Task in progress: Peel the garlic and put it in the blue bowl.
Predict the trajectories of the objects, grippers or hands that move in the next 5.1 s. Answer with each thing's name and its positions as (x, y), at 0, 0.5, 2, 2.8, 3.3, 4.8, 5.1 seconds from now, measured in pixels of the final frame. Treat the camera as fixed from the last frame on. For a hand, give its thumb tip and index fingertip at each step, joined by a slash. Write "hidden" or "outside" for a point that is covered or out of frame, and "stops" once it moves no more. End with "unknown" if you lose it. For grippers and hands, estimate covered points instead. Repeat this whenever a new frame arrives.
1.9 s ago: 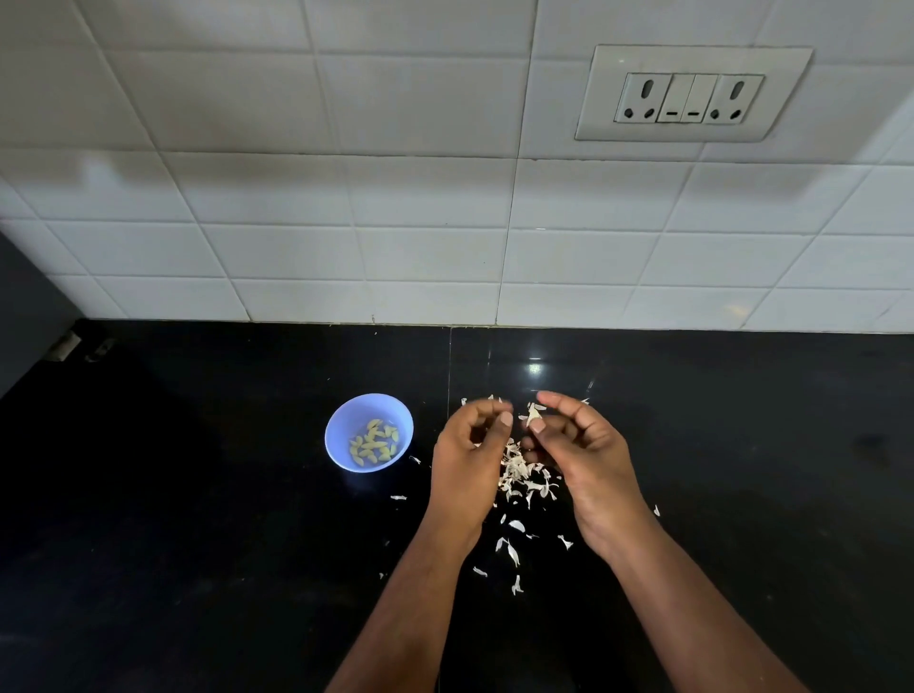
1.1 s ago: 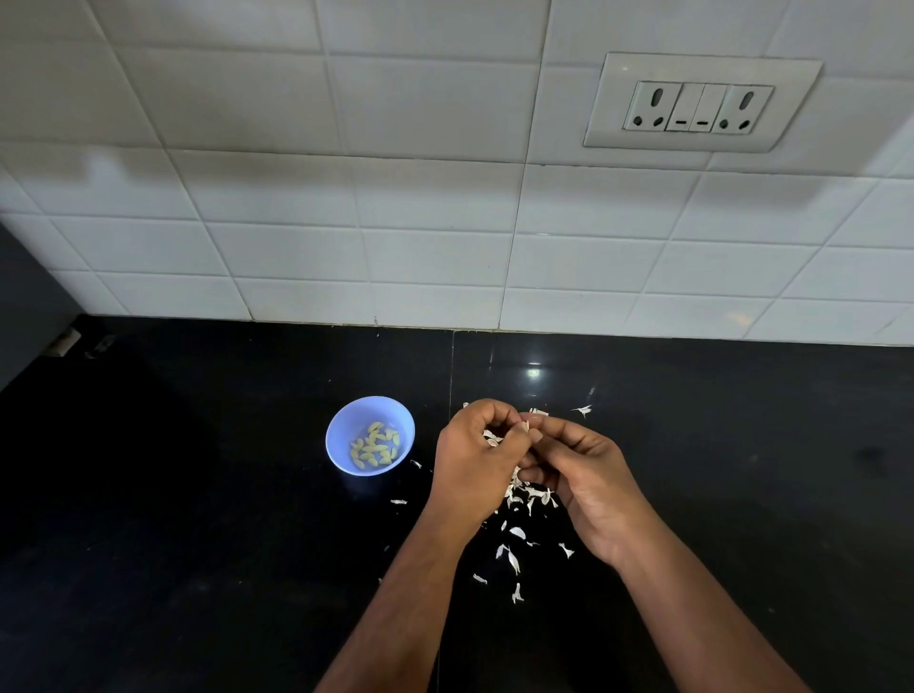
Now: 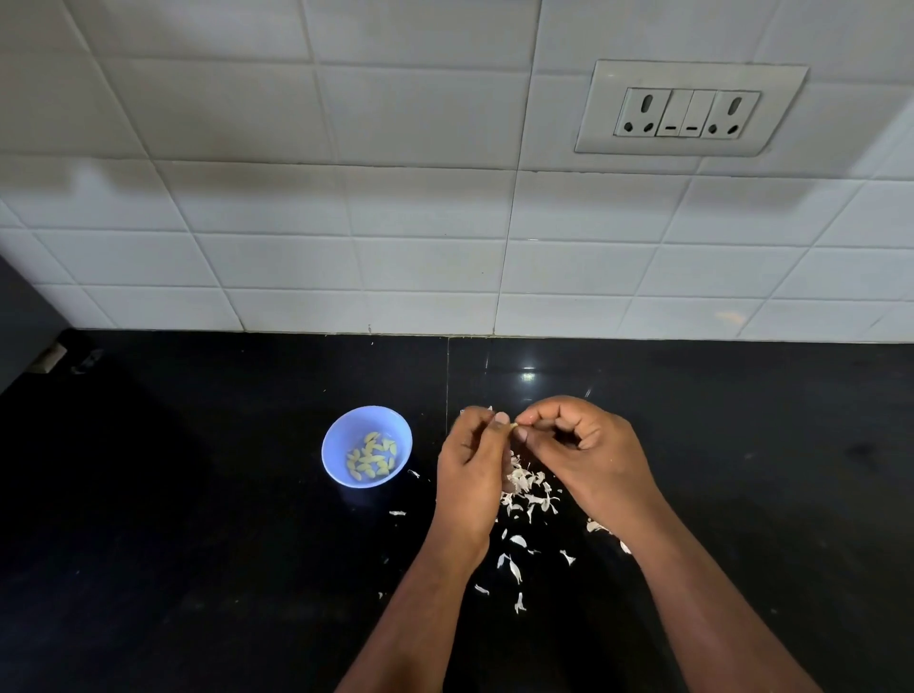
small garlic clove: (511, 424) (524, 421) (537, 421) (505, 416) (505, 429) hidden hidden
left hand: (501, 416)/(514, 431) (517, 423)/(521, 429) (535, 421)/(534, 432) (505, 422)/(508, 422) (499, 439)/(501, 435) (342, 439)/(354, 427) (319, 435)/(331, 417)
right hand: (523, 432)/(521, 424) (534, 422)/(533, 420) (541, 438)/(539, 448) (563, 440)/(536, 426) (511, 431)/(498, 437) (401, 447)/(387, 431) (384, 435)/(367, 419)

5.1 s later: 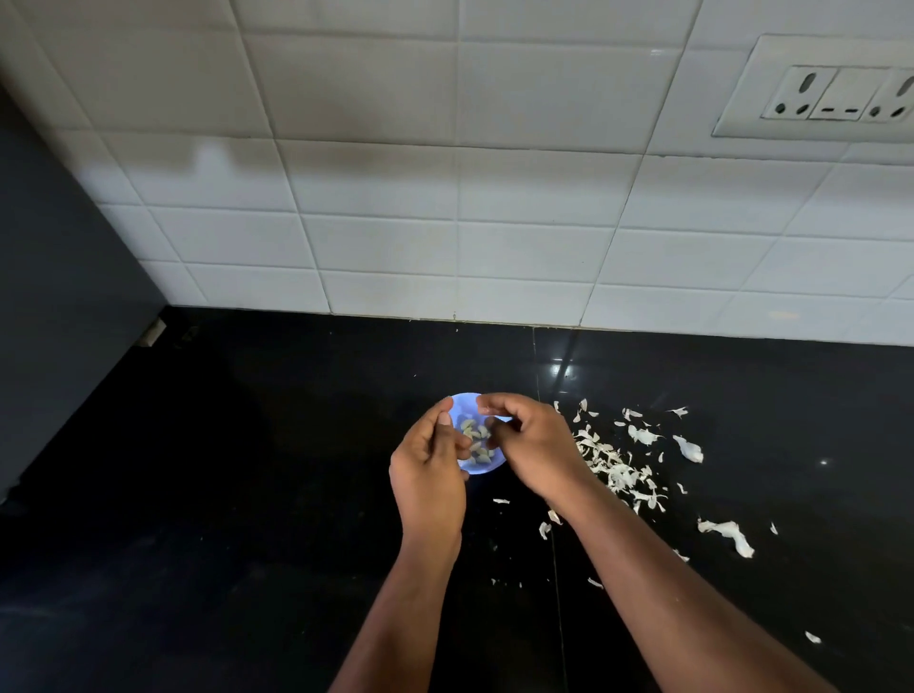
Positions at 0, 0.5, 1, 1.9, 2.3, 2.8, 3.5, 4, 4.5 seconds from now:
small garlic clove: (725, 529) (739, 528) (753, 527) (740, 463) (730, 468) (705, 475) (613, 438) (644, 433) (678, 441)
left hand: (441, 419)/(454, 402) (602, 467)/(600, 452) (648, 502)/(645, 496) (693, 460)/(705, 468) (680, 466)/(685, 469) (668, 478)/(671, 480) (589, 436)/(591, 431) (620, 433)/(623, 439) (652, 451)/(660, 460)
right hand: (495, 423)/(478, 405) (671, 468)/(662, 461) (725, 545)/(728, 523) (721, 467)/(709, 469) (711, 473)/(703, 473) (686, 464)/(678, 466) (629, 424)/(621, 429) (635, 438)/(627, 430) (654, 445)/(645, 442)

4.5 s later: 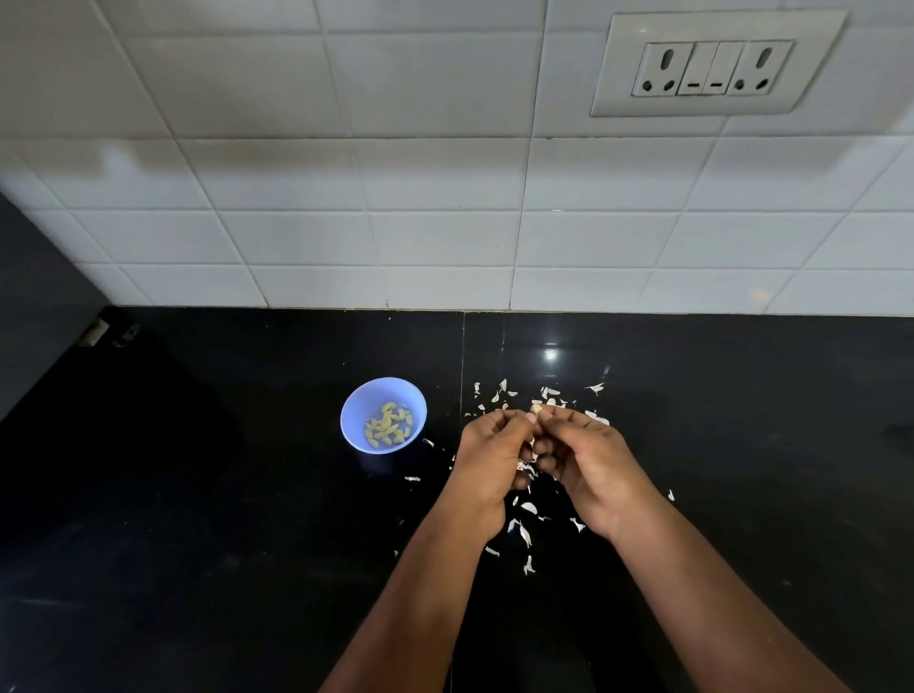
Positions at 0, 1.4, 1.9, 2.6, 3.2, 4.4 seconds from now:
small garlic clove: (534, 413) (534, 439) (539, 427) (543, 432) (526, 429) hidden
left hand: (534, 424)/(539, 433) (525, 433)/(528, 450) (525, 424)/(536, 433) (534, 428)/(540, 429) (520, 428)/(536, 436) (483, 424)/(491, 421)
right hand: (536, 419)/(528, 416) (545, 443)/(533, 457) (552, 432)/(536, 442) (547, 436)/(538, 451) (539, 431)/(528, 437) (522, 417)/(518, 421)

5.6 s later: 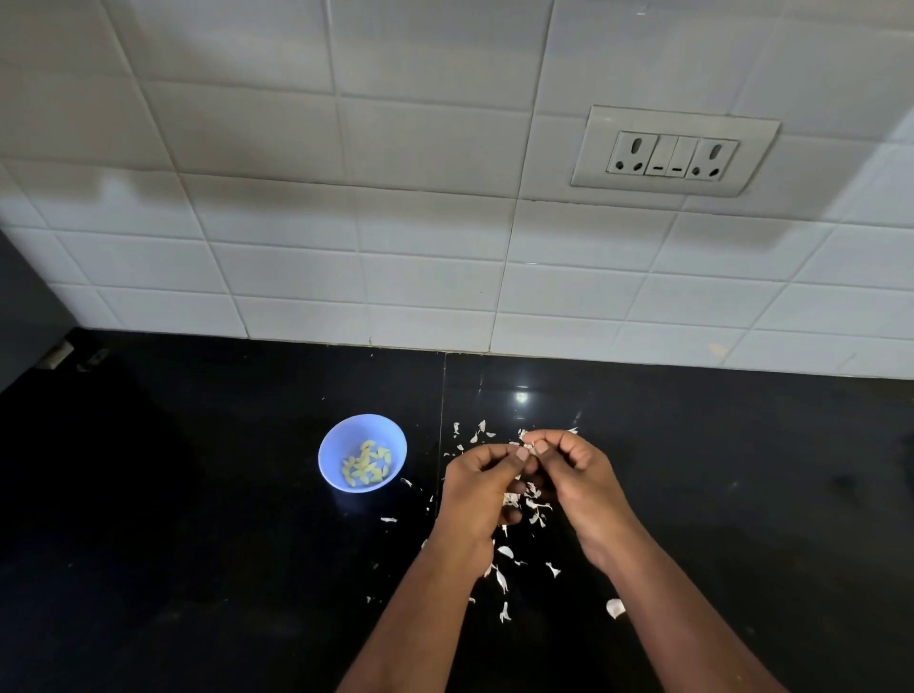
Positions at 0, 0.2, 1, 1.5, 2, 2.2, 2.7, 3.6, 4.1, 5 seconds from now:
small garlic clove: (530, 449) (529, 449) (540, 455) (539, 456) (523, 473) (517, 471) (487, 453) hidden hidden hidden
left hand: (526, 456)/(531, 456) (525, 459)/(532, 464) (506, 462)/(525, 478) (534, 457)/(541, 450) (524, 471)/(528, 475) (515, 468)/(516, 466) (484, 457)/(495, 455) (422, 437)/(427, 429) (364, 447)/(371, 451) (477, 486)/(479, 473)
right hand: (535, 446)/(525, 438) (535, 449)/(528, 438) (540, 457)/(527, 447) (538, 463)/(534, 461) (532, 467)/(528, 462) (543, 461)/(532, 448) (505, 459)/(490, 430) (510, 450)/(518, 455) (495, 477)/(495, 485) (558, 508)/(560, 504)

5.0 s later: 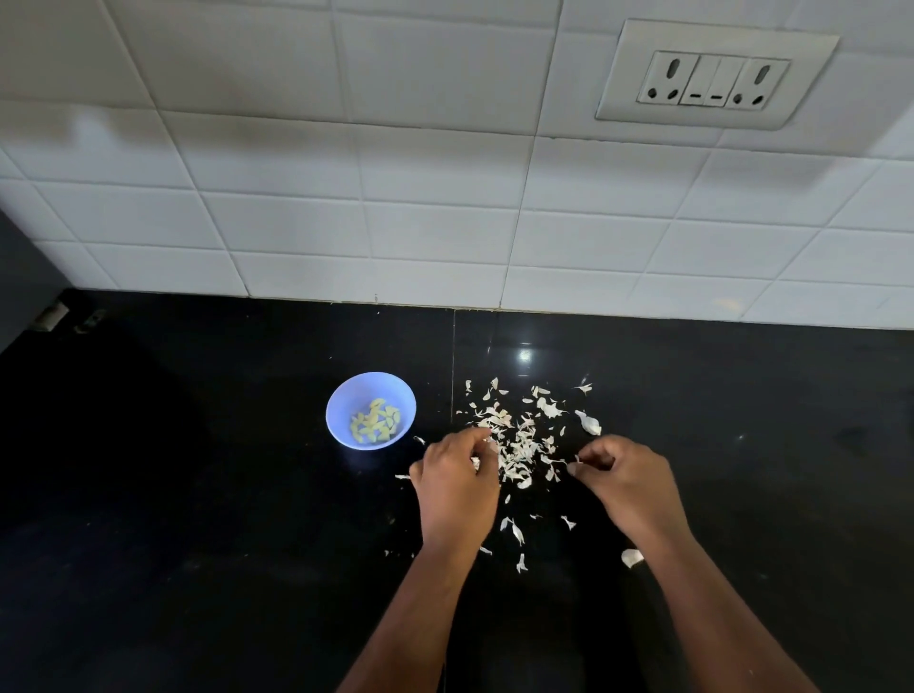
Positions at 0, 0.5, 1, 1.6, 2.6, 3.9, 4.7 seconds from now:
small garlic clove: (620, 491) (622, 494) (602, 466) (583, 460) (519, 434) hidden hidden
left hand: (494, 443)/(496, 430) (581, 510)/(578, 500) (597, 468)/(595, 470) (567, 459)/(573, 467) (509, 430)/(521, 446) (498, 426)/(481, 407) (482, 394)/(456, 384)
right hand: (576, 464)/(578, 460) (615, 493)/(612, 487) (602, 473)/(592, 474) (582, 458)/(572, 459) (523, 439)/(516, 430) (519, 381)/(512, 385) (517, 409)/(511, 406)

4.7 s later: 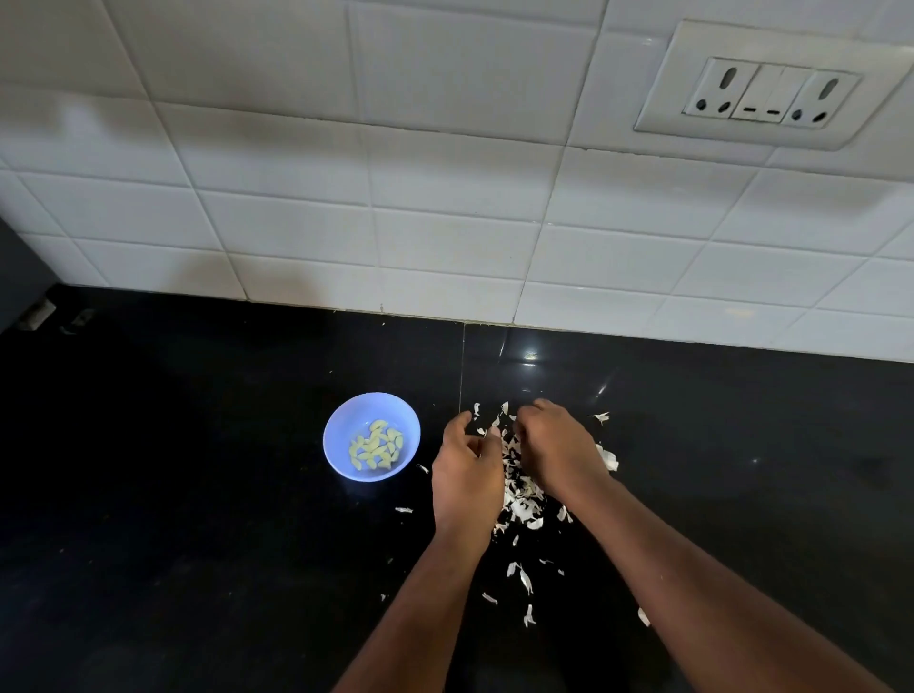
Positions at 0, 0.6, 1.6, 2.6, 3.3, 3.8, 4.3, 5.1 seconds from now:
small garlic clove: hidden (534, 429) (591, 440) (582, 443) (575, 439) (566, 444) (558, 447) (575, 447)
left hand: (492, 426)/(465, 410) (530, 427)/(533, 436) (589, 431)/(598, 434) (582, 436)/(581, 452) (578, 445)/(585, 450) (545, 431)/(557, 458) (561, 446)/(561, 458) (574, 452)/(577, 455)
right hand: (529, 440)/(522, 436) (541, 432)/(530, 432) (599, 440)/(587, 430) (595, 444)/(591, 433) (593, 441)/(587, 431) (625, 453)/(614, 441) (586, 451)/(580, 446) (590, 463)/(584, 442)

